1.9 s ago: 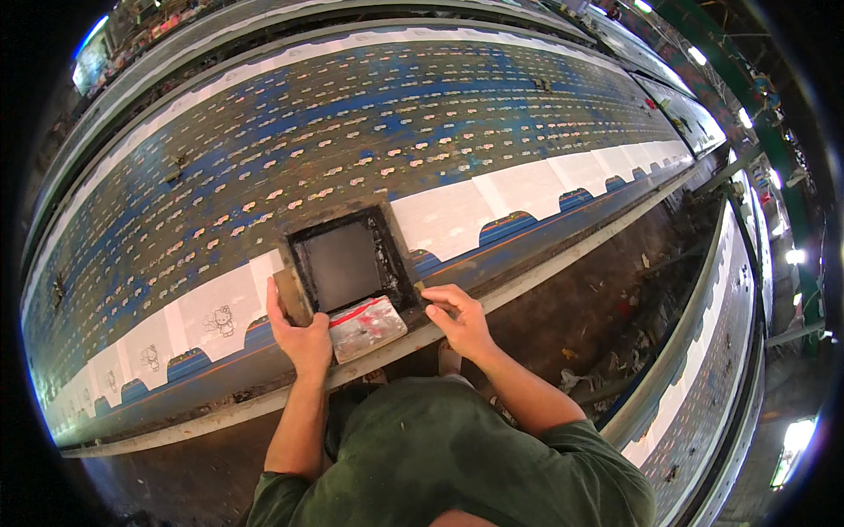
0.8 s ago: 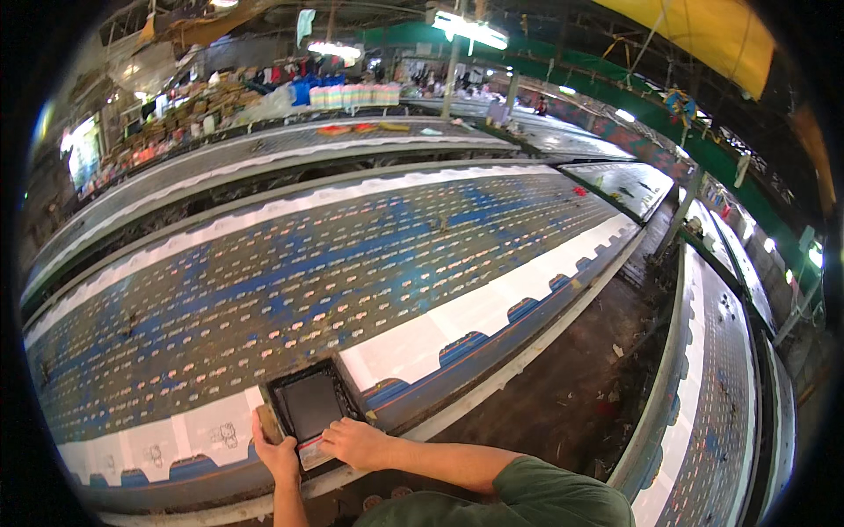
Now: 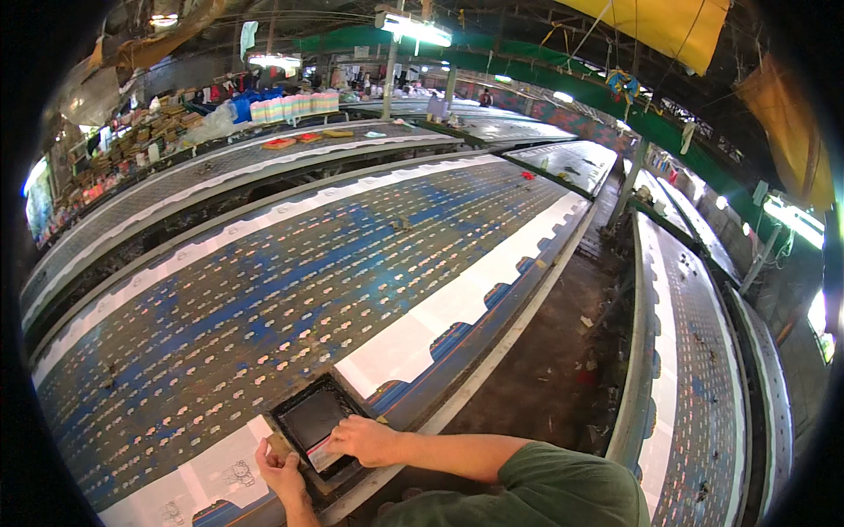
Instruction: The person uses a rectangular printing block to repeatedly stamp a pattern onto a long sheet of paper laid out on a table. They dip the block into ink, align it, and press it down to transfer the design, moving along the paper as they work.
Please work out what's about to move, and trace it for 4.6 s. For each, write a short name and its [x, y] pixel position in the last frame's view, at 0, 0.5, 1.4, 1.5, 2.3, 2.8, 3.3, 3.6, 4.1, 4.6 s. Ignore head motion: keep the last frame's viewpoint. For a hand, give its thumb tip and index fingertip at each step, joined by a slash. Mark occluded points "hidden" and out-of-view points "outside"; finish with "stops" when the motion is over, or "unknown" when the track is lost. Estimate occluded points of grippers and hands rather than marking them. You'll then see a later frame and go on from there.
metal squeegee with red stripe: [327, 453] [333, 467] [335, 468] [334, 466] [346, 463] stops
left hand: [294, 455]/[265, 437] [287, 450]/[258, 431] [290, 452]/[261, 433] [290, 452]/[260, 433] [247, 409]/[220, 377] [213, 162]/[173, 109] [398, 227]/[347, 184] [417, 161]/[386, 87] [256, 224]/[230, 137] [177, 247]/[146, 194]
right hand: [351, 452]/[331, 448] [359, 470]/[341, 462] [363, 470]/[350, 463] [362, 469]/[350, 463] [361, 445]/[337, 419] [514, 266]/[505, 242] [600, 177]/[590, 151] [520, 305]/[504, 284] [484, 315]/[466, 293] [494, 292]/[488, 260]

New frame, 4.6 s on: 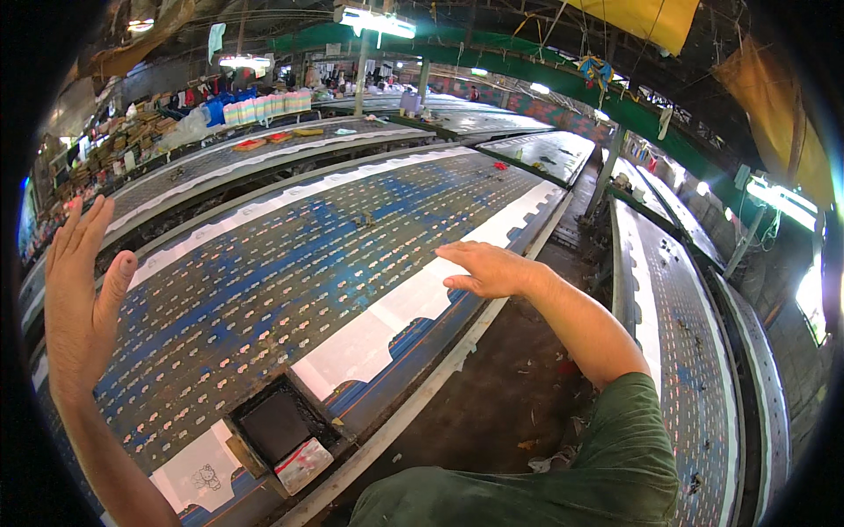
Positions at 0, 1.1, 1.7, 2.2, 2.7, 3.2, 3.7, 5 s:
wooden screen-printing frame with black ink: [283, 431] [283, 431] [283, 431] [283, 431] [280, 425] [292, 410] [274, 446] [367, 359]
metal squeegee with red stripe: [303, 466] [303, 466] [303, 466] [303, 466] [308, 462] [328, 445] [306, 485] [394, 383]
left hand: [118, 256]/[92, 208] [141, 316]/[131, 279] [227, 431]/[207, 412] [272, 462]/[226, 444] [266, 458]/[222, 440] [271, 451]/[226, 438] [248, 482]/[207, 470] [351, 388]/[308, 378]
right hand: [446, 284]/[440, 250] [542, 120]/[538, 77] [440, 274]/[416, 267] [344, 428]/[330, 415] [342, 436]/[329, 419] [365, 419]/[347, 405] [354, 467]/[330, 449] [423, 358]/[413, 346]

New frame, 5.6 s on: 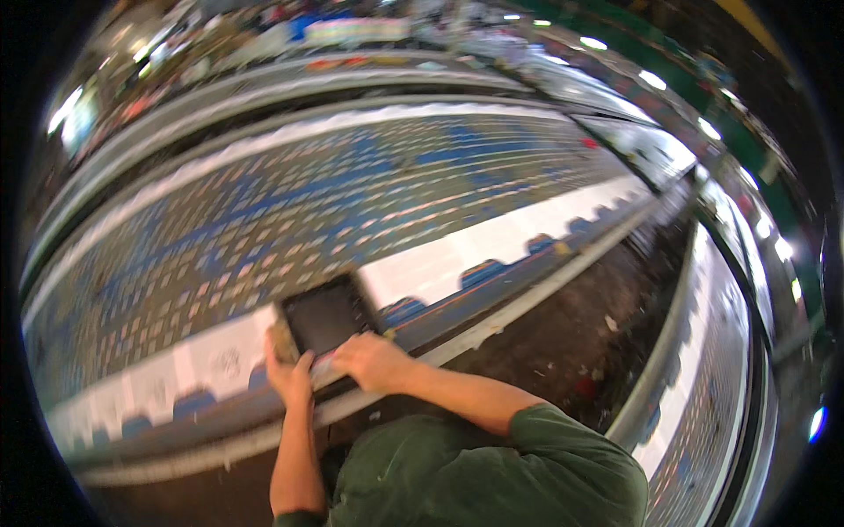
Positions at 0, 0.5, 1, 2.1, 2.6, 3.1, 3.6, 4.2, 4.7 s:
wooden screen-printing frame with black ink: [330, 327] [337, 332] [334, 332] [417, 289] [437, 286] [443, 281] [442, 286] [452, 271] [515, 250]
metal squeegee with red stripe: [332, 369] [323, 317] [336, 354] [445, 319] [467, 305] [464, 287] [447, 279] [486, 294] [544, 265]
left hand: [311, 355]/[272, 328] [296, 349]/[274, 323] [295, 356]/[273, 327] [389, 318]/[350, 294] [417, 307]/[377, 284] [419, 301]/[383, 283] [410, 304]/[382, 289] [430, 298]/[394, 276] [497, 272]/[465, 254]
right hand: [352, 374]/[340, 366] [341, 314]/[328, 314] [361, 361]/[337, 353] [479, 322]/[471, 308] [476, 331]/[464, 314] [470, 284]/[458, 286] [465, 287]/[443, 283] [506, 297]/[501, 281] [560, 273]/[556, 264]

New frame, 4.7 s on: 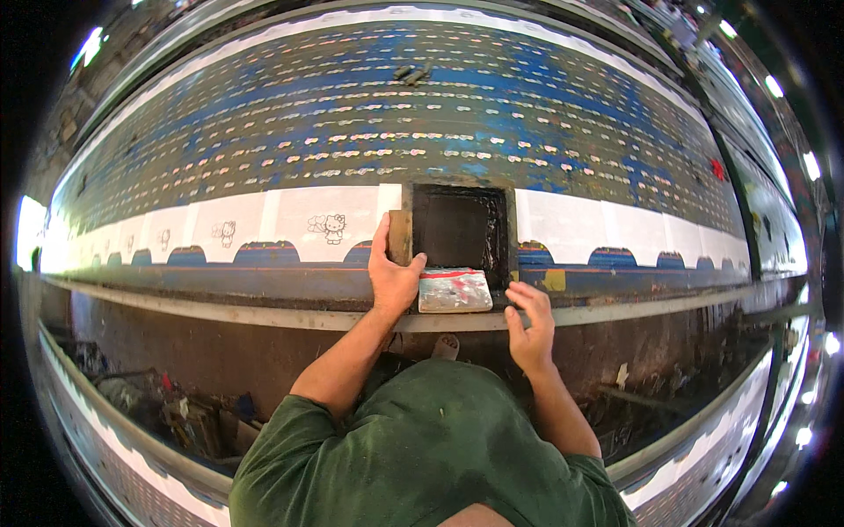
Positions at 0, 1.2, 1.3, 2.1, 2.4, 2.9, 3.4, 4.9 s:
wooden screen-printing frame with black ink: [458, 241] [449, 252] [451, 252] [454, 237] [487, 232] [570, 245] [566, 240] [551, 244]
metal squeegee with red stripe: [454, 291] [447, 219] [447, 220] [450, 286] [481, 285] [565, 285] [571, 281] [559, 270]
left hand: [419, 257]/[385, 216] [404, 256]/[386, 224] [402, 257]/[385, 226] [413, 250]/[383, 212] [442, 250]/[409, 203] [530, 254]/[504, 213] [533, 254]/[507, 212] [513, 249]/[498, 219]
right hand: [505, 310]/[507, 293] [467, 226]/[448, 209] [467, 233]/[445, 216] [460, 316]/[463, 288] [527, 306]/[532, 287] [602, 307]/[605, 291] [582, 296]/[578, 279] [572, 282]/[561, 265]

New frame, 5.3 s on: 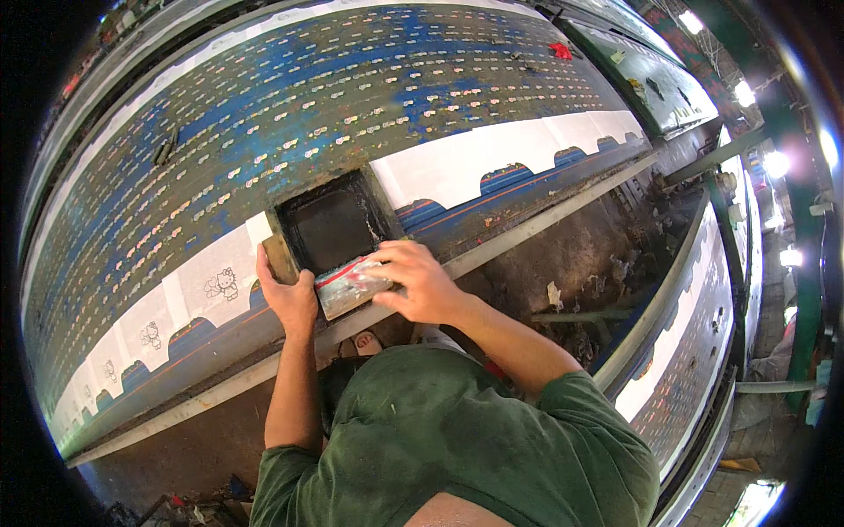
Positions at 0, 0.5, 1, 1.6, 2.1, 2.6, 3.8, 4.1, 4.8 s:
wooden screen-printing frame with black ink: [334, 237] [422, 194] [443, 188] [450, 186] [452, 187] [457, 176] [528, 159] [532, 160] [525, 156]
metal squeegee with red stripe: [352, 286] [441, 239] [470, 226] [443, 176] [463, 215] [476, 224] [544, 177] [523, 131] [552, 187]
left hand: [301, 269]/[261, 243] [390, 227]/[347, 198] [415, 218]/[372, 189] [409, 204]/[379, 183] [412, 207]/[382, 187] [427, 214]/[386, 182] [509, 169]/[480, 153] [507, 168]/[481, 150] [507, 175]/[479, 152]
right hand: [379, 299]/[369, 271] [490, 236]/[485, 218] [495, 245]/[487, 228] [459, 172]/[446, 171] [488, 220]/[465, 211] [513, 209]/[509, 193] [558, 175]/[548, 174] [538, 131]/[523, 126] [564, 203]/[556, 182]

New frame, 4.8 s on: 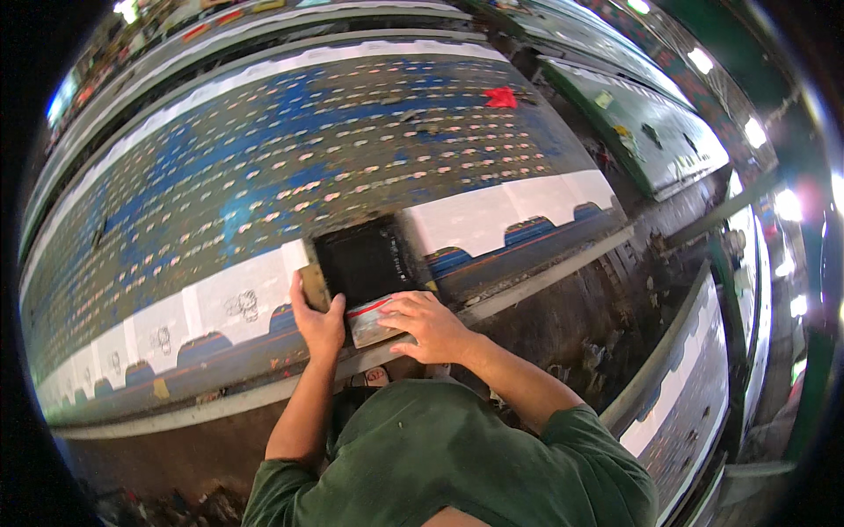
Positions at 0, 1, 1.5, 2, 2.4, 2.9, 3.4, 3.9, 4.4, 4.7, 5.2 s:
wooden screen-printing frame with black ink: [367, 270] [476, 237] [473, 234] [476, 238] [478, 239] [481, 235] [511, 222] [563, 210] [547, 213] stops
metal squeegee with red stripe: [377, 321] [496, 276] [488, 253] [473, 232] [489, 277] [501, 272] [522, 263] [571, 242] [565, 243] [559, 221] [561, 222]
left hand: [334, 298]/[297, 272] [449, 264]/[413, 237] [442, 250]/[412, 231] [444, 253]/[415, 234] [443, 251]/[416, 231] [451, 254]/[418, 231] [483, 250]/[454, 217] [541, 230]/[514, 204] [534, 232]/[506, 207] [530, 221]/[506, 207] [530, 224]/[508, 208]
right hand: [397, 343]/[383, 316] [517, 293]/[510, 275] [502, 248]/[489, 246] [497, 237]/[475, 229] [509, 285]/[492, 274] [519, 287]/[516, 268] [557, 265]/[552, 251] [602, 250]/[599, 239] [574, 250]/[567, 237] [569, 213]/[560, 214] [575, 223]/[561, 217]

